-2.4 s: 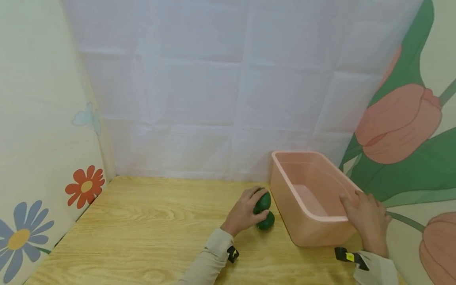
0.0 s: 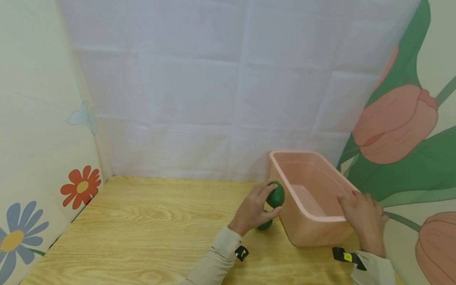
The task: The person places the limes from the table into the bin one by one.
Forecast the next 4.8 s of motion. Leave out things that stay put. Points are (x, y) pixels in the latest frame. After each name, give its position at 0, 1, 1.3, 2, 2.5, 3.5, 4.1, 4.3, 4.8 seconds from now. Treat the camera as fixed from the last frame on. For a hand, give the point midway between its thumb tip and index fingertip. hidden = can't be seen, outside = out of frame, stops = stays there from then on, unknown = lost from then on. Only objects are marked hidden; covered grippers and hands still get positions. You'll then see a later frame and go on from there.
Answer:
green lime: (275, 194) (281, 193) (283, 192) (289, 193) (295, 191) hidden hidden hidden hidden
left hand: (283, 198) (290, 197) (291, 197) (295, 202) (297, 205) (296, 202) (293, 203) (292, 202) (285, 199)

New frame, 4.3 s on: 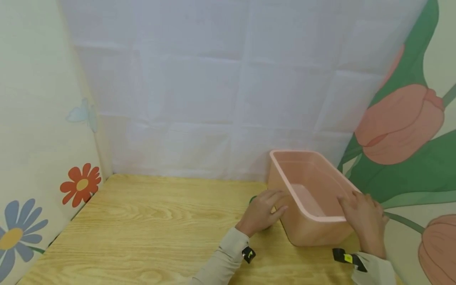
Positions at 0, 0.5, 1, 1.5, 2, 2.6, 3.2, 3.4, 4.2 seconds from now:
left hand: (293, 202) (286, 200) (283, 200) (280, 199) (278, 200) (275, 200) (272, 201) (271, 201) (278, 210)

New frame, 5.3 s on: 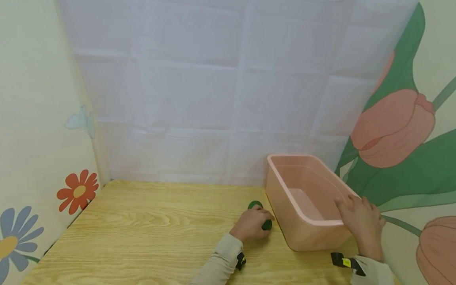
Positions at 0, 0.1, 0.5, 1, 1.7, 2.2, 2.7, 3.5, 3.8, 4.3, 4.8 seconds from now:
green lime: (265, 224) (265, 225) (266, 226) (266, 226) (267, 223) (268, 220) (268, 218) (269, 213) (270, 210) (271, 208) (270, 204)
left hand: (278, 229) (278, 230) (277, 232) (276, 232) (278, 227) (279, 223) (280, 221) (281, 216) (281, 212) (282, 209) (281, 206)

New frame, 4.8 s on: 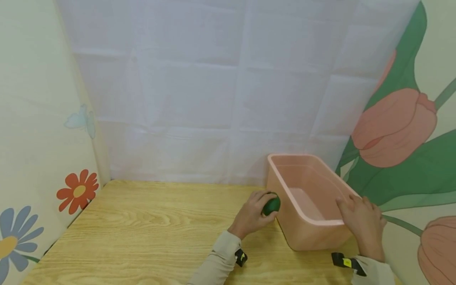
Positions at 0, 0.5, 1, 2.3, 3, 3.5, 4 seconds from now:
green lime: (271, 204) (272, 202) (274, 199) (279, 195) (286, 195) stops
left hand: (282, 206) (283, 205) (282, 202) (287, 198) (294, 200) (294, 200) (292, 210)

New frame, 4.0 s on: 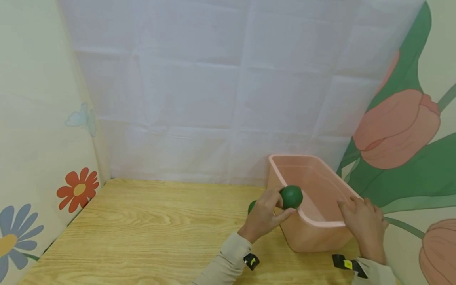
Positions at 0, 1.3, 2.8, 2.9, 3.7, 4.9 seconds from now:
green lime: (291, 197) (310, 218) stops
left hand: (293, 211) (298, 208) (288, 204) (288, 204) (284, 202) (277, 202)

